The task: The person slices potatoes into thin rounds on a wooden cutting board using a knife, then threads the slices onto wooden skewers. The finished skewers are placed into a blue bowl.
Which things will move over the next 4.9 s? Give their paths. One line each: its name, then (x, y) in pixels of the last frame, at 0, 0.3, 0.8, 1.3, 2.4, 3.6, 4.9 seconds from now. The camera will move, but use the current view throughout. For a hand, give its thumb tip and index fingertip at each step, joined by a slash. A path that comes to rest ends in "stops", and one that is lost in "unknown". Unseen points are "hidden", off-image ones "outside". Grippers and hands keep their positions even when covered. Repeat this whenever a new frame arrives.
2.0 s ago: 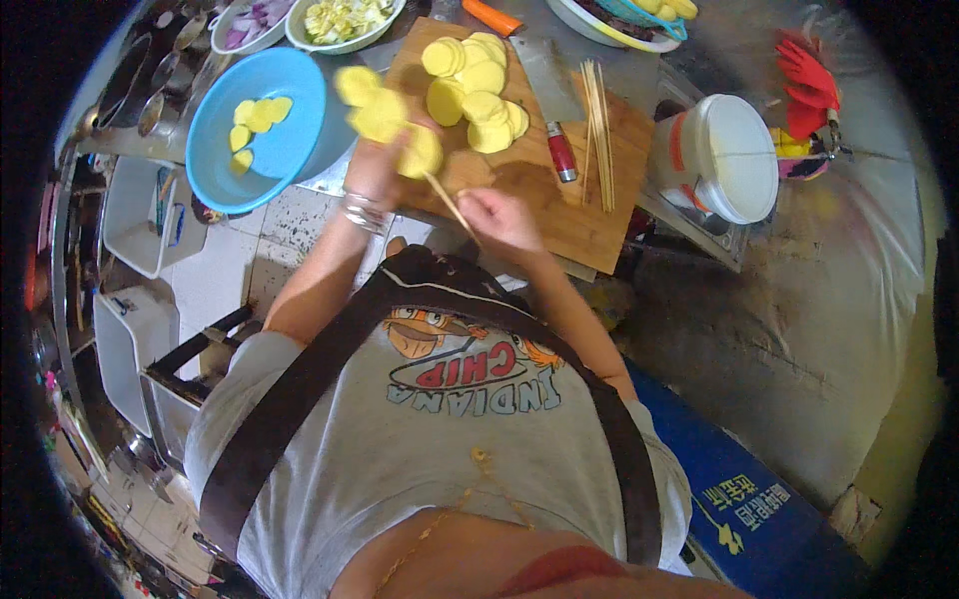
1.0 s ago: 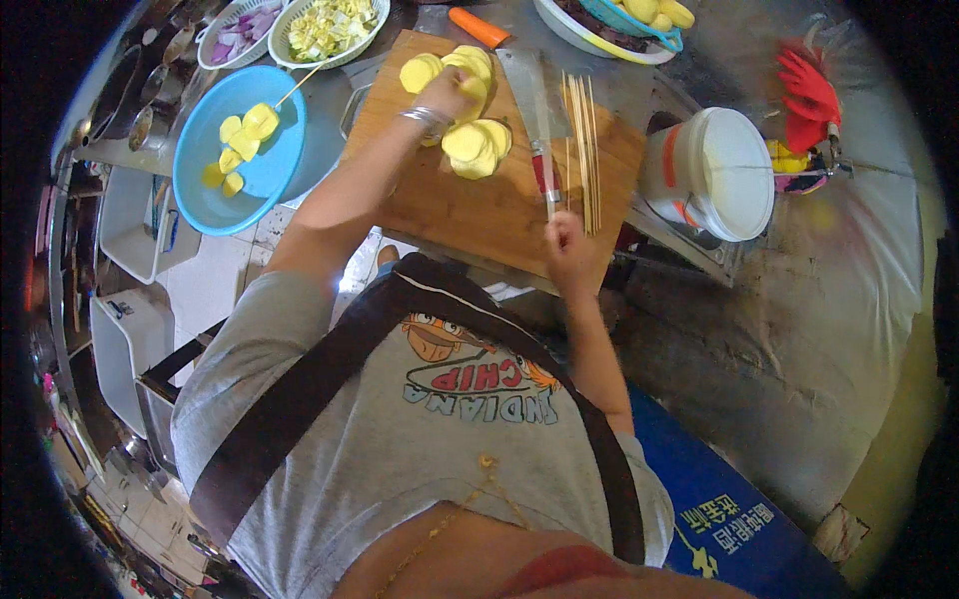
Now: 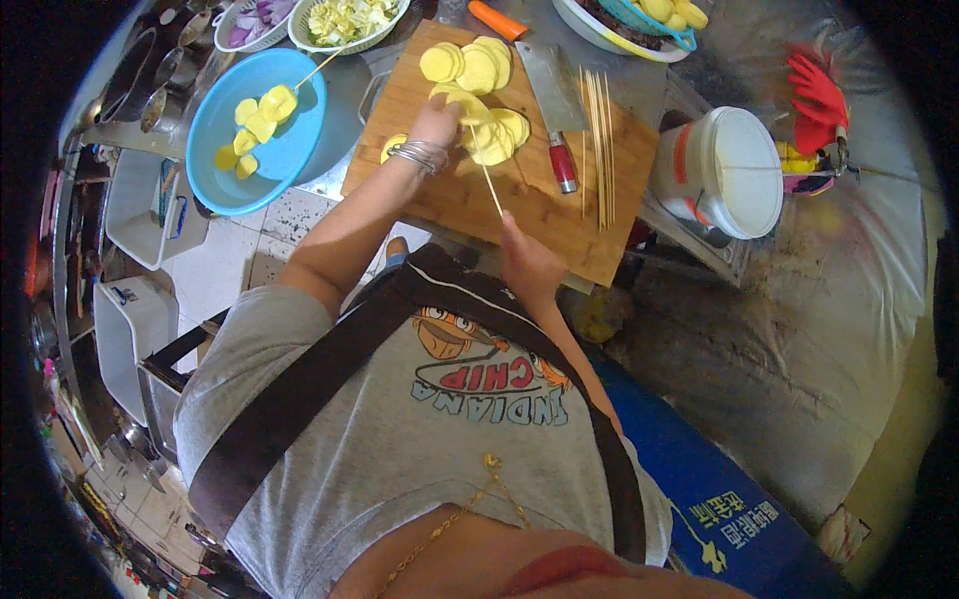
wooden skewer: (493, 192) (502, 200) (501, 194) (495, 195) (459, 196) (475, 199) (514, 205)
potato slice: (468, 108) (474, 117) (473, 127) (490, 173) (475, 221) (478, 207) (515, 220)
potato slice: hidden hidden hidden hidden (427, 123) (441, 125) (506, 179)
left hand: (464, 107)/(468, 106) (464, 113)/(466, 103) (460, 128)/(466, 123) (482, 176)/(491, 170) (422, 126)/(425, 125) (436, 128)/(441, 124) (452, 131)/(438, 111)
right hand: (508, 239)/(507, 214) (522, 229)/(503, 218) (514, 227)/(510, 221) (500, 219)/(492, 223) (480, 252)/(478, 263) (487, 260)/(481, 258) (521, 266)/(507, 273)

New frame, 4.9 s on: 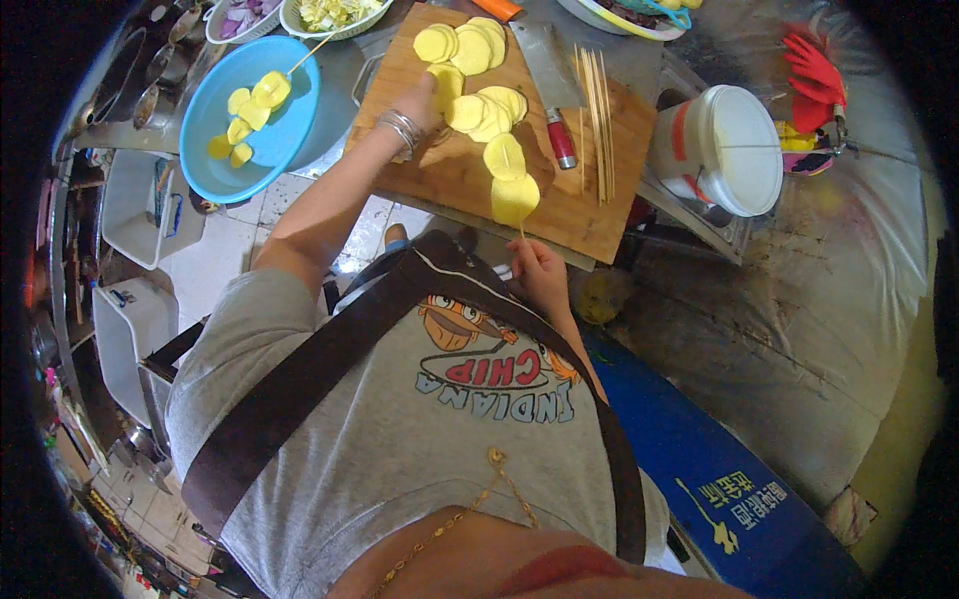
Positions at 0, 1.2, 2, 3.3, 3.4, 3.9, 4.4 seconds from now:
wooden skewer: (512, 183) (469, 177) (467, 167) (276, 92) stops
wooden skewer: hidden hidden hidden hidden hidden (608, 115) (828, 184)
potato slice: (514, 198) (478, 198) (479, 185) (270, 99) stops
potato slice: (503, 156) (461, 158) (459, 159) hidden hidden hidden hidden
potato slice: (444, 82) (439, 104) (446, 132) hidden hidden hidden hidden
potato slice: hidden hidden hidden hidden hidden (469, 39) (466, 59)
left hand: (448, 111)/(433, 92) (436, 107)/(436, 107) (421, 96)/(419, 94) (441, 108)/(438, 105) (471, 78)/(475, 63) (459, 74)/(472, 59) (458, 60)/(460, 46)
right hand: (522, 243)/(508, 251) (489, 244)/(492, 231) (495, 228)/(490, 238) (602, 141)/(609, 144) (602, 152)/(609, 156) (606, 181)/(606, 182) (796, 193)/(789, 195)

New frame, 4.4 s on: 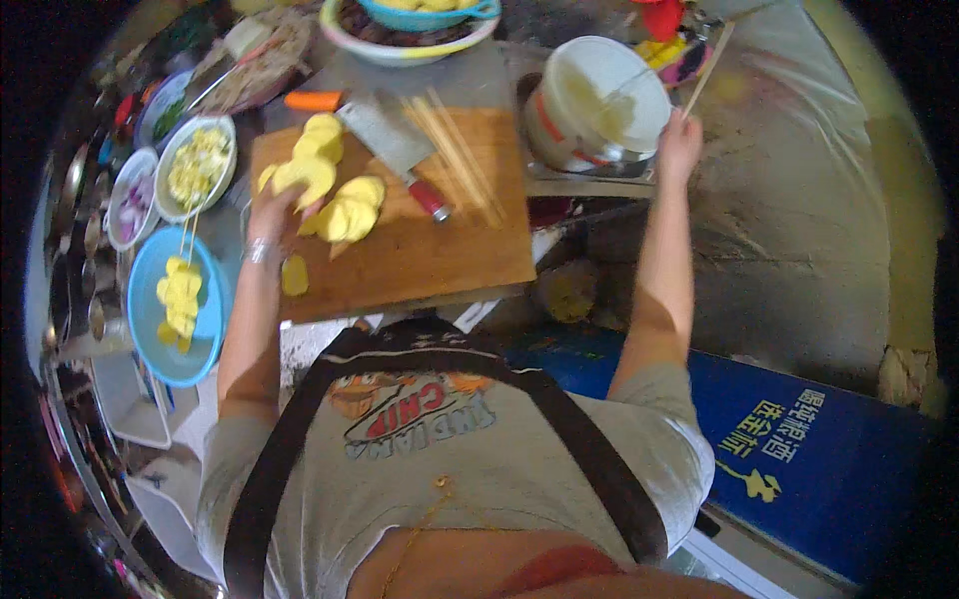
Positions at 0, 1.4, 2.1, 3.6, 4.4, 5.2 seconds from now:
wooden skewer: (704, 78) (578, 118) (350, 253) (334, 279) (354, 273) (363, 279)
potato slice: (307, 178) (324, 191) (298, 193) (365, 285) (374, 275) (386, 284)
potato slice: hidden hidden hidden (285, 216) (340, 239) (353, 255)
left hand: (300, 184)/(298, 168) (309, 196)/(311, 194) (293, 197)/(294, 195) (283, 217)/(287, 217) (335, 244)/(329, 233) (309, 214)/(312, 211)
right hand: (677, 108)/(673, 114) (558, 107)/(550, 95) (414, 290)/(397, 266) (400, 317)/(396, 306) (405, 306)/(409, 311) (418, 316)/(420, 315)

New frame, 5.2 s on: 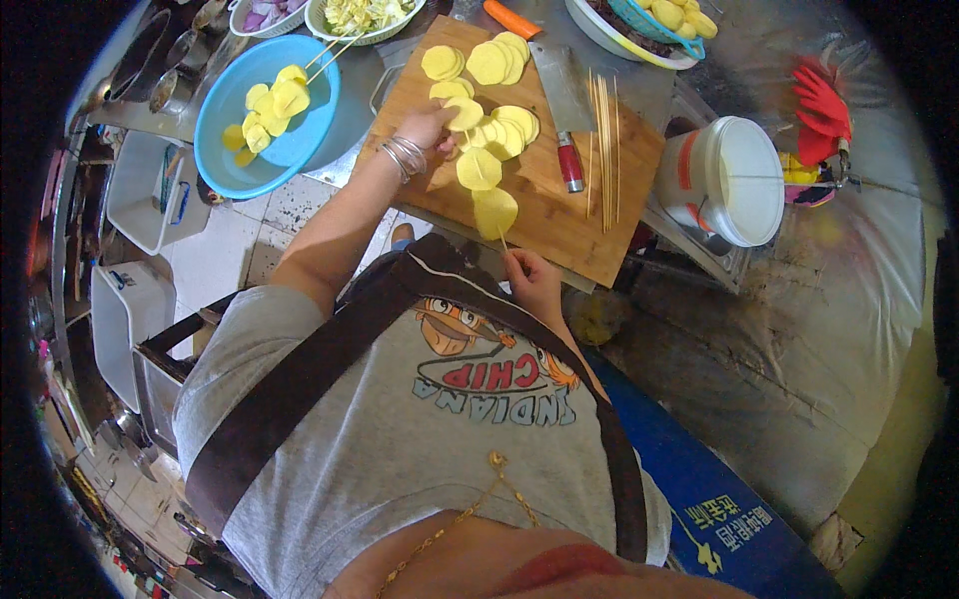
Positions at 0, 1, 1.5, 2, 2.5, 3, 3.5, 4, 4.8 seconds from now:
wooden skewer: (489, 195) (487, 187) (469, 169) (302, 111) (271, 131) stops
wooden skewer: hidden hidden hidden hidden hidden hidden hidden (596, 145) (499, 167)
potato slice: (494, 213) (491, 202) (472, 178) (292, 114) hidden hidden hidden (265, 129) (265, 129)
potato slice: (479, 169) (475, 160) (452, 139) (264, 117) hidden hidden hidden hidden hidden
potato slice: (463, 114) (460, 111) (431, 102) (241, 123) hidden hidden hidden hidden hidden
potato slice: hidden hidden hidden hidden hidden (483, 64) (483, 64) (491, 70) (467, 80)
metal faucet handle: (845, 177) (845, 177) (845, 177) (845, 177) (853, 181) (853, 181) (845, 146) (845, 171) (845, 171)
left hand: (456, 108)/(458, 108) (453, 109)/(455, 99) (428, 103)/(432, 99) (235, 127)/(245, 123) (382, 102)/(398, 97) (426, 166)/(426, 165) (470, 63)/(456, 56) (490, 75)/(475, 57) (466, 79)/(465, 77)
right hand: (508, 257)/(507, 258) (503, 246)/(505, 246) (489, 216)/(488, 217) (371, 110)/(372, 101) (841, 184)/(855, 192) (856, 182)/(858, 181) (831, 147)/(843, 143) (598, 182)/(602, 187) (523, 239)/(523, 216)

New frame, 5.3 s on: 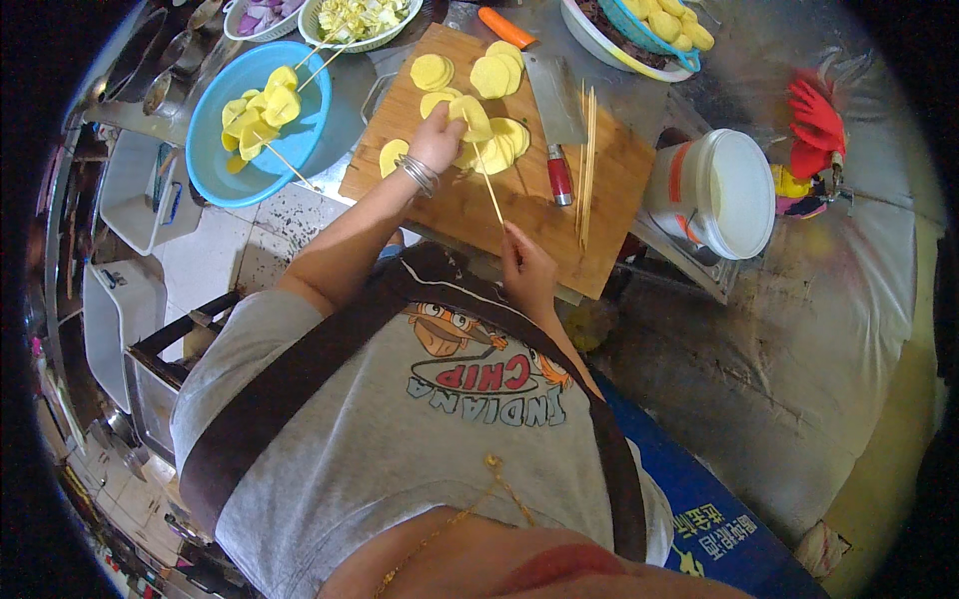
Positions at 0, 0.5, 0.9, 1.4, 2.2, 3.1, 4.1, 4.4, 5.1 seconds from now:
wooden skewer: (491, 192) (520, 186) (477, 192) (479, 192) (488, 180) (478, 182) (295, 119) stops
potato slice: (469, 118) (520, 187) (479, 195) (482, 196) (489, 189) (476, 185) (278, 119) stops
potato slice: hidden (443, 107) (442, 104) (454, 117) (481, 150) (468, 144) hidden hidden hidden
potato slice: (429, 70) (429, 70) (429, 70) (429, 70) (420, 78) (450, 104) hidden hidden hidden
left hand: (461, 120)/(461, 113) (446, 109)/(416, 94) (438, 99)/(440, 101) (444, 117)/(441, 106) (418, 80)/(403, 68) (446, 102)/(443, 92) (275, 305)/(285, 321) (303, 358)/(310, 371) (301, 371)/(307, 382)
right hand: (504, 244)/(509, 226) (523, 235)/(523, 222) (492, 247)/(495, 232) (493, 245)/(498, 232) (504, 238)/(500, 240) (493, 234)/(492, 237) (585, 234)/(582, 226) (593, 245)/(590, 241) (599, 207)/(609, 206)

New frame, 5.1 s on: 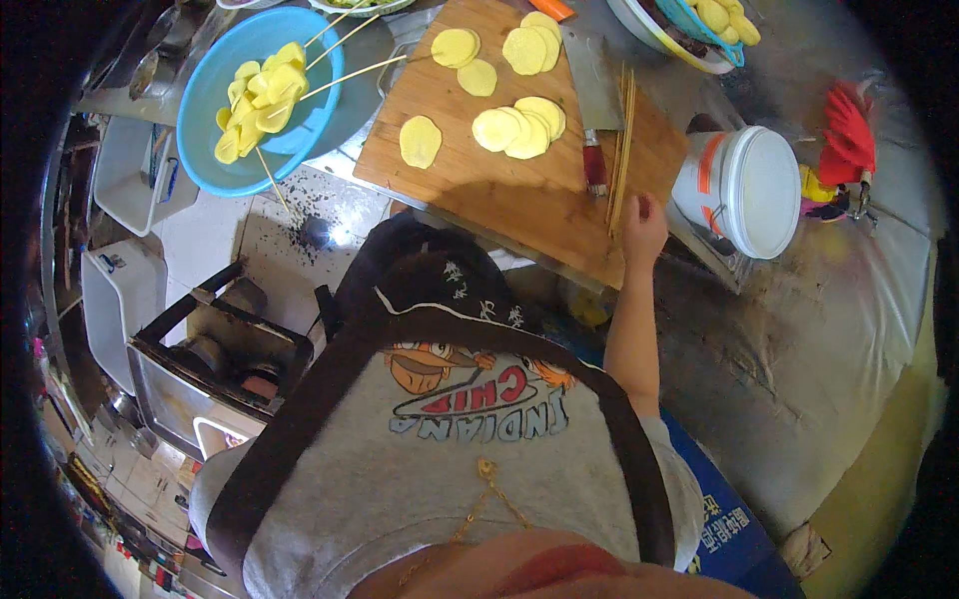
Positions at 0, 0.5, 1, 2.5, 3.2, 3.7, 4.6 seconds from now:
wooden skewer: hidden (633, 131) (570, 175) (534, 201) (504, 197) (513, 188) (540, 174)
potato slice: (524, 51) (524, 51) (522, 48) (543, 170) (517, 220) (527, 216) (544, 195)
potato slice: (453, 48) (453, 48) (453, 48) (453, 48) (476, 94) (487, 100) (541, 147)
left hand: (311, 353)/(318, 363) (471, 171)/(473, 172) (514, 98)/(513, 74) (529, 160)/(525, 148) (476, 86)/(480, 88) (480, 96)/(476, 86) (475, 78)/(484, 68)
right hand: (630, 197)/(640, 195) (623, 181)/(629, 184) (573, 251)/(577, 240) (533, 245)/(534, 227) (517, 271)/(521, 247) (518, 267)/(526, 243) (545, 242)/(539, 243)

